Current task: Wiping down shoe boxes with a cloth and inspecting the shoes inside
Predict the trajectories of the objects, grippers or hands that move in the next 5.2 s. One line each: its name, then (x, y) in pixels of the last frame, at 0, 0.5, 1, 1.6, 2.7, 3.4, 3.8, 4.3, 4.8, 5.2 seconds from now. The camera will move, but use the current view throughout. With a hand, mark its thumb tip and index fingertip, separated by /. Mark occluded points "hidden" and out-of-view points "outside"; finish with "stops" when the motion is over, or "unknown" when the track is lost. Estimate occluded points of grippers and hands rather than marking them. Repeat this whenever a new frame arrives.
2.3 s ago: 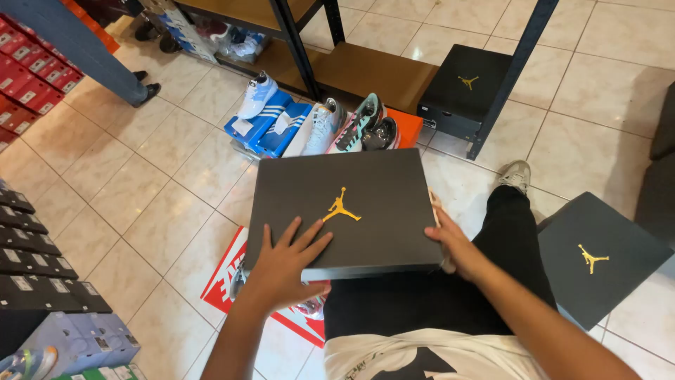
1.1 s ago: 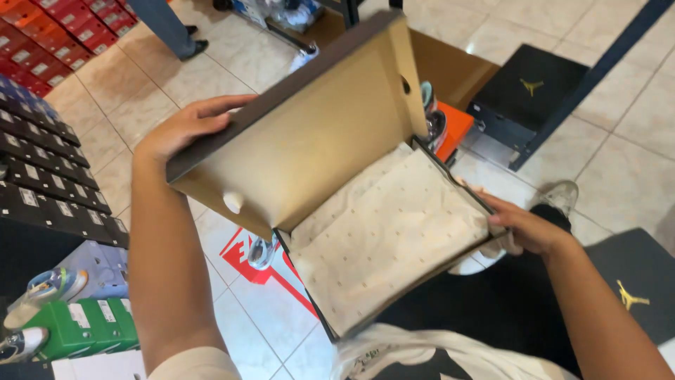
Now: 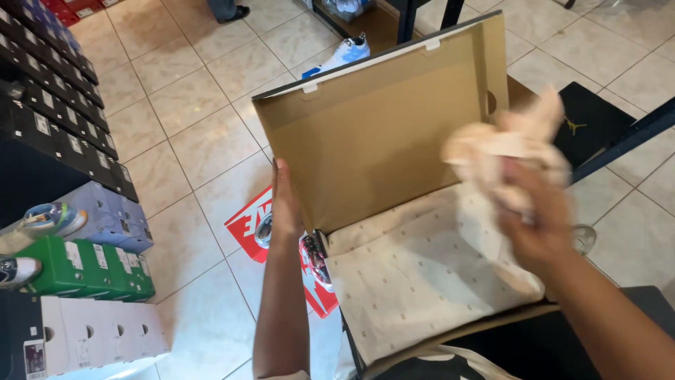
black Jordan shoe box: (406, 211) (399, 203) (399, 191) (406, 200) (421, 214) (448, 279) (420, 285) (449, 239) (535, 154) (546, 121)
peach cleaning cloth: (506, 169) (390, 120) (448, 69) (412, 82) (352, 119) (632, 339) (553, 358) (543, 313) (540, 250) (552, 218)
left hand: (278, 164)/(286, 152) (279, 157)/(278, 156) (287, 140)/(284, 136) (297, 145)/(295, 138) (306, 142)/(301, 132) (312, 310)/(327, 278) (318, 315)/(328, 296) (341, 265)/(350, 258) (438, 205)/(427, 187) (477, 165)/(454, 155)
right hand: (504, 209)/(506, 170) (380, 156)/(382, 132) (423, 104)/(420, 76) (382, 103)/(378, 80) (341, 165)/(327, 150) (640, 291)/(611, 302) (548, 310)/(521, 297) (574, 268)/(537, 285) (574, 207)/(536, 216) (586, 171)/(552, 189)

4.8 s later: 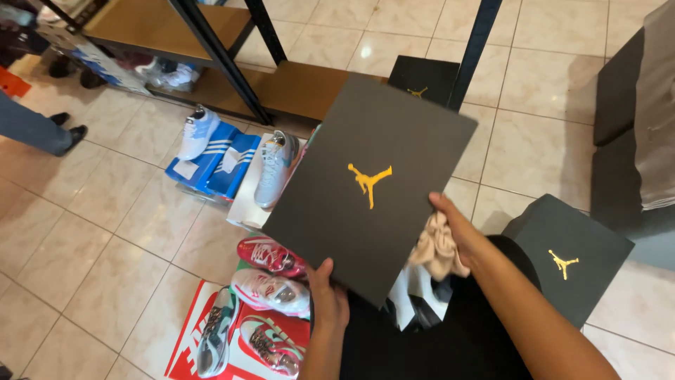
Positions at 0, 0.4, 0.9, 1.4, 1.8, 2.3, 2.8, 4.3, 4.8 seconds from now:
black Jordan shoe box: (369, 187) (376, 136) (412, 104) (422, 108) (428, 108) (428, 114) (401, 78) stops
peach cleaning cloth: (438, 248) (440, 192) (438, 187) (435, 179) (437, 179) (437, 179) (520, 188) (604, 312) (500, 289)
black Jordan shoe box: (564, 262) (564, 262) (564, 262) (564, 262) (564, 262) (564, 262) (564, 262) (604, 201) (352, 341)
left hand: (329, 266)/(316, 244) (347, 194)/(328, 190) (400, 122)/(376, 129) (416, 122)/(393, 136) (421, 116)/(401, 132) (420, 119)/(398, 134) (508, 180)/(509, 175) (531, 171)/(510, 170) (283, 322)/(283, 300)
right hand: (437, 197)/(419, 213) (438, 138)/(427, 163) (454, 159)/(442, 168) (439, 159)/(448, 154) (444, 157)/(449, 155) (447, 158)/(446, 155) (510, 171)/(525, 164) (625, 300)/(584, 299) unknown

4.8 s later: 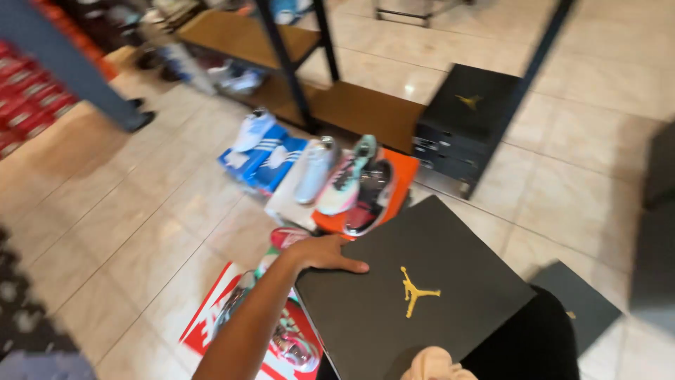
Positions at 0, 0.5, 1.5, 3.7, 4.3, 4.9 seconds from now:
peach cleaning cloth: (544, 287) (460, 255) (443, 254) (373, 336) outside (494, 298)
black Jordan shoe box: (417, 293) (410, 322) (436, 331) (453, 316) (453, 321) (444, 336)
left hand: (363, 267)/(356, 260) (352, 302)/(351, 284) (343, 281)/(333, 261) (342, 277)/(344, 256) (340, 283)/(343, 263) (341, 282)/(346, 262)

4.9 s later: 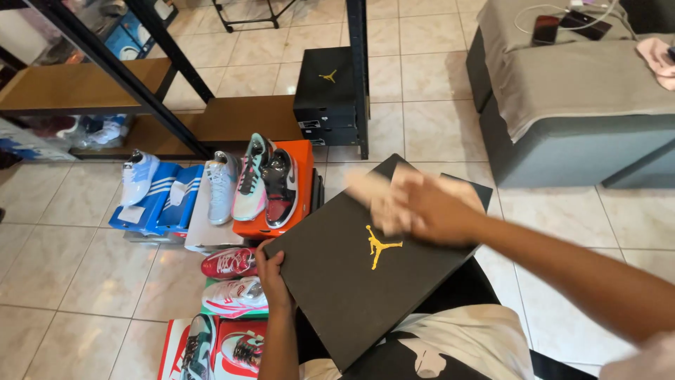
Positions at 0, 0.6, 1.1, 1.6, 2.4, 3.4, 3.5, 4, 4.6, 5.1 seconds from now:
peach cleaning cloth: (395, 198) (390, 177) (469, 178) (490, 162) (462, 244) (277, 174) (311, 138) (296, 165) (290, 155) (272, 157)
black Jordan shoe box: (380, 253) (379, 249) (379, 240) (387, 228) (337, 198) (339, 188) (335, 193) (342, 200) (346, 206) (353, 195)
left hand: (278, 257)/(276, 240) (277, 256)/(276, 240) (281, 254)/(277, 239) (291, 257)/(279, 228) (231, 215)/(216, 188) (222, 204)/(209, 182) (223, 200)/(208, 179) (229, 203)/(214, 182) (235, 207)/(220, 188) (231, 204)/(217, 184)
right hand: (407, 224)/(387, 205) (401, 202)/(390, 188) (461, 183)/(452, 181) (517, 128)/(497, 129) (458, 208)/(433, 224) (278, 213)/(255, 191) (302, 177)/(296, 152) (290, 200)/(273, 183) (285, 193)/(263, 171) (264, 198)/(254, 177)

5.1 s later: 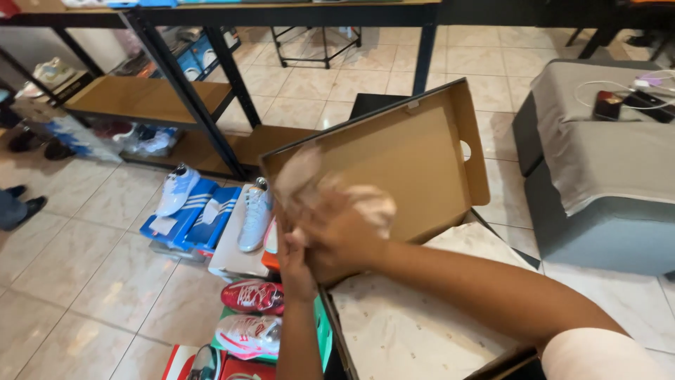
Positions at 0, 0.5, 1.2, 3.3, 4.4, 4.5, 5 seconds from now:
peach cleaning cloth: (332, 197) (347, 180) (333, 209) (614, 352) (426, 239) (407, 234) (398, 177)
black Jordan shoe box: (406, 248) (393, 254) (396, 248) (430, 323) (354, 221) (344, 210) (360, 161)
left hand: (284, 237)/(273, 214) (294, 237)/(282, 209) (297, 236)/(283, 209) (354, 369)/(356, 336) (304, 255)/(313, 252) (307, 238)/(313, 243) (331, 168)/(315, 180)
right hand: (317, 236)/(311, 215) (334, 217)/(330, 195) (320, 243)/(303, 217) (579, 321)/(559, 290) (438, 205)/(424, 207) (410, 197)/(406, 196) (395, 164)/(398, 155)

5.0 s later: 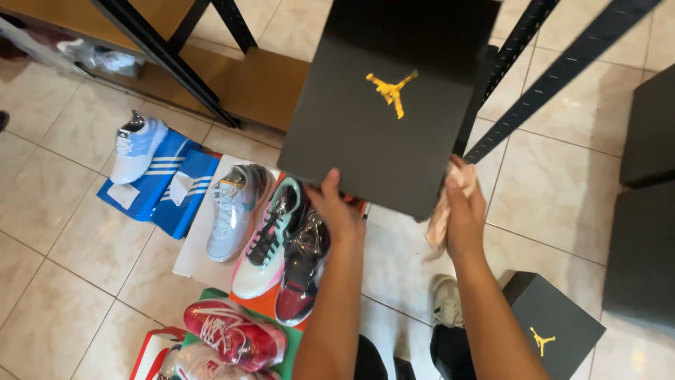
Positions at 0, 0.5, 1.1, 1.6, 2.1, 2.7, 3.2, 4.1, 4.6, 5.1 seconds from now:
peach cleaning cloth: (447, 206) (454, 162) (450, 162) (457, 167) (551, 257) outside outside outside outside outside
black Jordan shoe box: (390, 97) (451, 104) (459, 91) (449, 94) (357, 103) stops
black Jordan shoe box: (546, 332) (546, 332) (546, 332) (546, 332) (546, 332) (539, 329) (580, 328) outside outside outside
left hand: (333, 169)/(309, 173) (401, 131)/(365, 151) (408, 120)/(377, 145) (410, 116)/(377, 139) (460, 225)/(455, 213) (539, 291)/(542, 264) (560, 290)/(556, 262) outside outside/(382, 346) outside/(391, 346)
right hand: (448, 184)/(455, 160) (444, 155)/(458, 130) (437, 157)/(448, 128) (442, 162)/(455, 135) (540, 247)/(547, 225) (529, 379)/(516, 376) outside outside outside outside

